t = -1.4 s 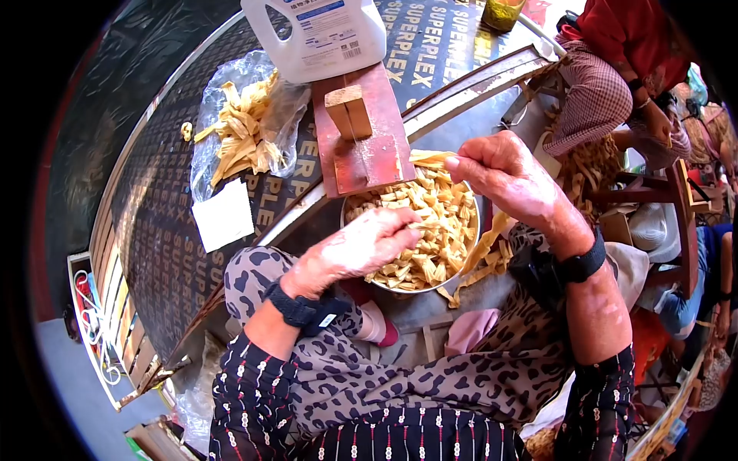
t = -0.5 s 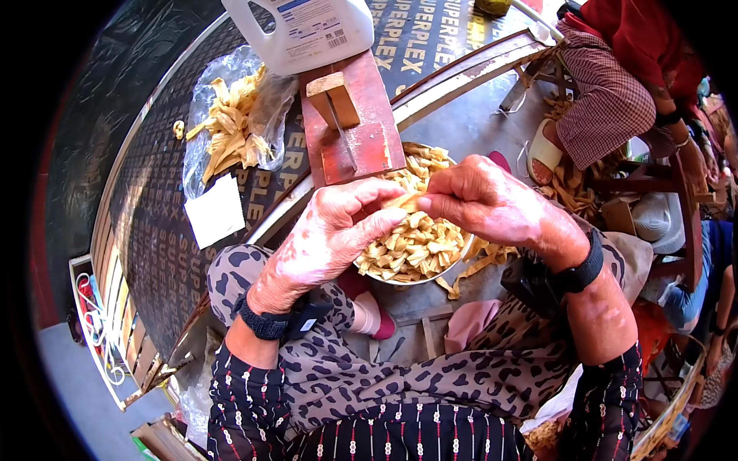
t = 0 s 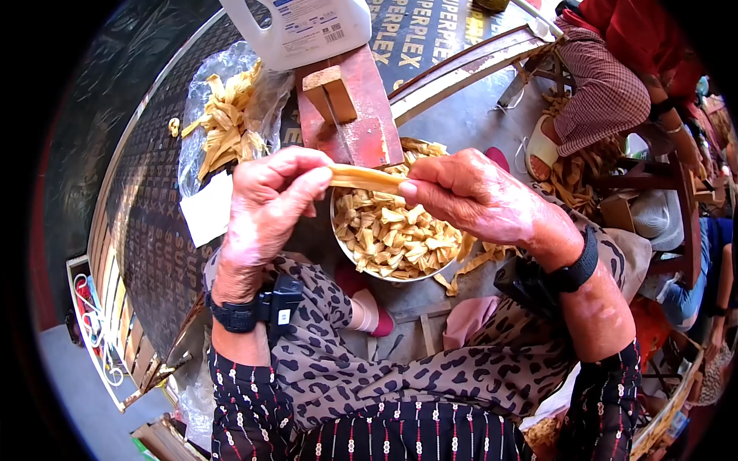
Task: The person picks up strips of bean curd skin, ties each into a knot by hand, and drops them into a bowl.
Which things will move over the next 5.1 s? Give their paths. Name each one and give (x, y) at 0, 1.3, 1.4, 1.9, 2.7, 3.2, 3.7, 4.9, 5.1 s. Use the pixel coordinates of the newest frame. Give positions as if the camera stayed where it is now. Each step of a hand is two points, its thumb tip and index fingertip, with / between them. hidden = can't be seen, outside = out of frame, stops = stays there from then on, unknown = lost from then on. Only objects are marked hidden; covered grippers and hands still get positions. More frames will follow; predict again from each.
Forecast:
long bean curd skin strip: (367, 179) (291, 142) (304, 134) (344, 140) (347, 141) (335, 148) (326, 160) (360, 186) (362, 193)
left hand: (329, 170)/(334, 166) (209, 122)/(230, 128) (233, 122)/(269, 120) (346, 180)/(351, 153) (317, 141)/(317, 118) (304, 149)/(324, 130) (300, 171)/(335, 155) (341, 187)/(348, 197) (333, 197)/(338, 206)
right hand: (405, 189)/(416, 190) (329, 170)/(357, 181) (330, 169)/(349, 174) (344, 164)/(358, 183) (353, 153)/(352, 166) (343, 170)/(354, 182) (345, 178)/(336, 179) (385, 206)/(396, 178) (400, 216)/(410, 186)

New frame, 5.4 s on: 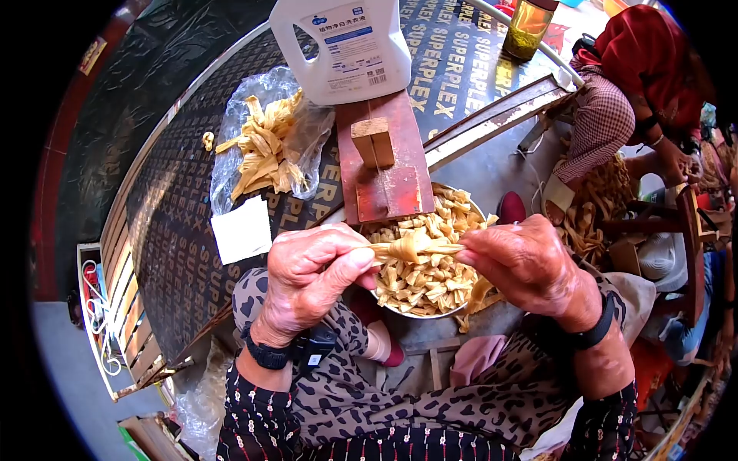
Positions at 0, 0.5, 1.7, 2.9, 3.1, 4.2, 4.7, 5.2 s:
long bean curd skin strip: (413, 247) (430, 247) (385, 177) (455, 181) (456, 185) (473, 189) (485, 192) (473, 202)
left hand: (366, 249)/(370, 259) (423, 273)/(433, 221) (353, 163)/(360, 169) (435, 248)/(433, 243) (439, 267)/(443, 247) (443, 315)/(465, 297) (454, 272)/(473, 256) (445, 254)/(451, 237)
right hand: (465, 255)/(483, 252) (460, 259)/(473, 257) (413, 178)/(437, 188) (470, 182)/(488, 194) (470, 185)/(491, 198) (487, 190)/(505, 202) (497, 192)/(513, 205) (485, 204)/(503, 211)

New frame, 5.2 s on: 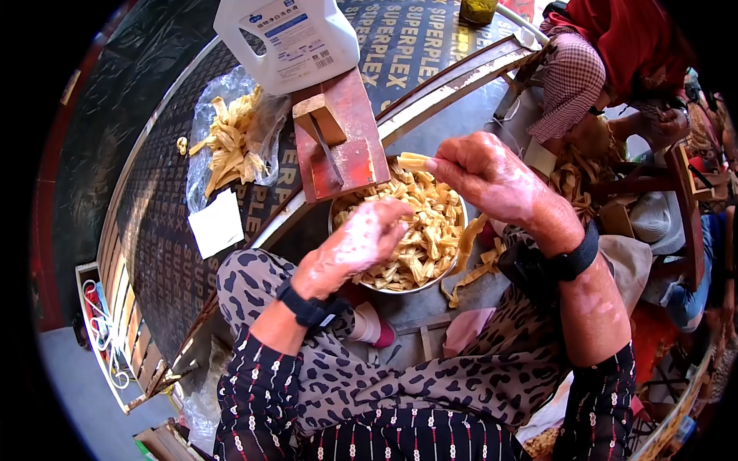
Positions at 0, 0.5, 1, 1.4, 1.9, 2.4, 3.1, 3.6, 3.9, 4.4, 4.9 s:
long bean curd skin strip: (416, 163) (390, 205) (346, 198) (353, 239) (283, 161) (342, 161) (347, 155) (339, 168) (344, 175) (322, 185) (315, 202)
left hand: (405, 222)/(411, 205) (375, 204)/(383, 194) (329, 191)/(334, 175) (346, 245)/(338, 249) (227, 150)/(247, 163) (344, 195)/(348, 173) (328, 186)/(317, 165) (319, 175)/(326, 160) (337, 193)/(340, 171) (307, 199)/(324, 179) (289, 220)/(318, 225)
right hand: (427, 162)/(452, 169) (396, 204)/(421, 205) (357, 206)/(385, 209) (356, 243)/(382, 241) (325, 182)/(342, 195) (347, 184)/(357, 192) (355, 147)/(346, 181) (349, 176)/(363, 197) (347, 185)/(363, 203) (335, 192)/(329, 204) (329, 214)/(332, 214)

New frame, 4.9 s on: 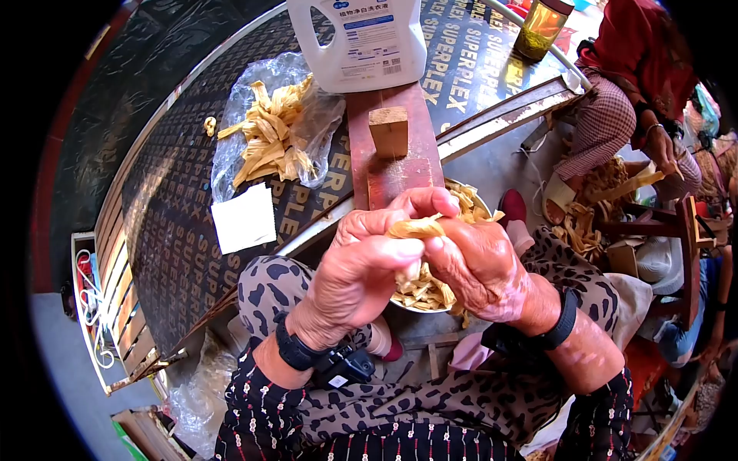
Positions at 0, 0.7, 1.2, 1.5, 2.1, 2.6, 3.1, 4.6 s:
long bean curd skin strip: (416, 228) (429, 240) (434, 260) (439, 249) (444, 253) (409, 211) (400, 165) (455, 176)
left hand: (396, 245)/(425, 255) (418, 238)/(433, 246) (409, 266)/(403, 277) (406, 262)/(403, 260) (444, 278)/(452, 242) (376, 204)/(383, 201) (370, 153)/(375, 163) (417, 252)/(420, 246)
right hand: (424, 241)/(424, 241) (437, 260)/(466, 239) (469, 279)/(480, 244) (486, 261)/(488, 241) (470, 263)/(479, 256) (449, 219)/(464, 223) (427, 164)/(452, 177) (467, 180)/(479, 187)

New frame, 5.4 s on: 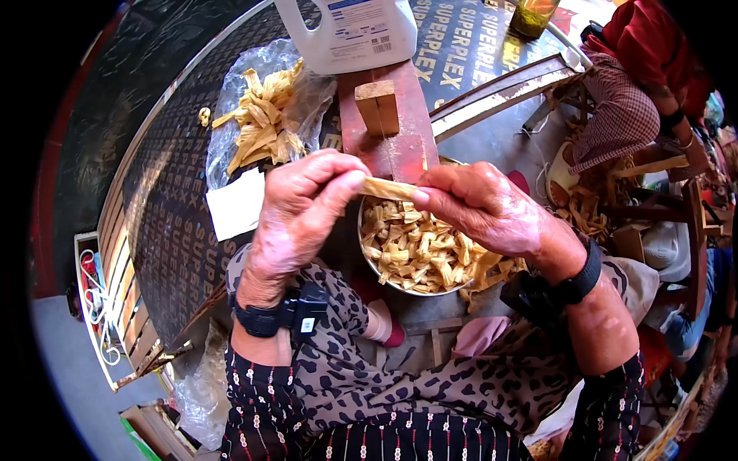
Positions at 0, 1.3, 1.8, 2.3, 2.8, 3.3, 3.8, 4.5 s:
long bean curd skin strip: (390, 189) (363, 137) (401, 156) (409, 143) (398, 164) (392, 172) (395, 167) (380, 183)
left hand: (362, 178)/(364, 175) (348, 151)/(369, 134) (398, 190)/(405, 165) (394, 185)/(385, 164) (366, 156)/(370, 139) (364, 162)/(370, 159) (379, 171)/(390, 161) (354, 187)/(382, 164)
right hand: (416, 199)/(423, 193) (393, 169)/(398, 178) (400, 176)/(417, 197) (420, 139)/(409, 180) (407, 171)/(394, 176) (398, 184)/(384, 179) (399, 188)/(416, 196) (393, 187)/(382, 186)

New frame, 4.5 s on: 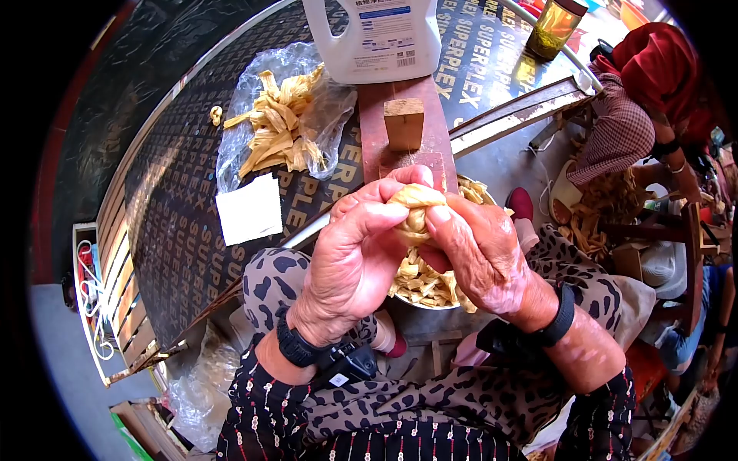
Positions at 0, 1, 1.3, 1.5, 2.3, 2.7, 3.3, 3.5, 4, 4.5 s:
long bean curd skin strip: (417, 205) (430, 201) (425, 203) (426, 201) (428, 220) (427, 226) (441, 227) (451, 237) (411, 191) (411, 157)
left hand: (393, 208)/(421, 187) (422, 206)/(416, 232) (414, 200)/(420, 215) (415, 200)/(426, 217) (397, 212)/(407, 219) (412, 227)/(423, 226) (414, 259)/(418, 217) (440, 266)/(450, 222) (381, 187)/(376, 191) (386, 157)/(385, 164)
right hand: (430, 210)/(417, 207) (437, 213)/(453, 218) (433, 218)/(455, 219) (433, 221)/(451, 213) (455, 238)/(470, 224) (463, 237)/(475, 233) (475, 244)/(480, 236) (468, 247)/(476, 242) (446, 200)/(471, 210) (438, 157)/(460, 170)

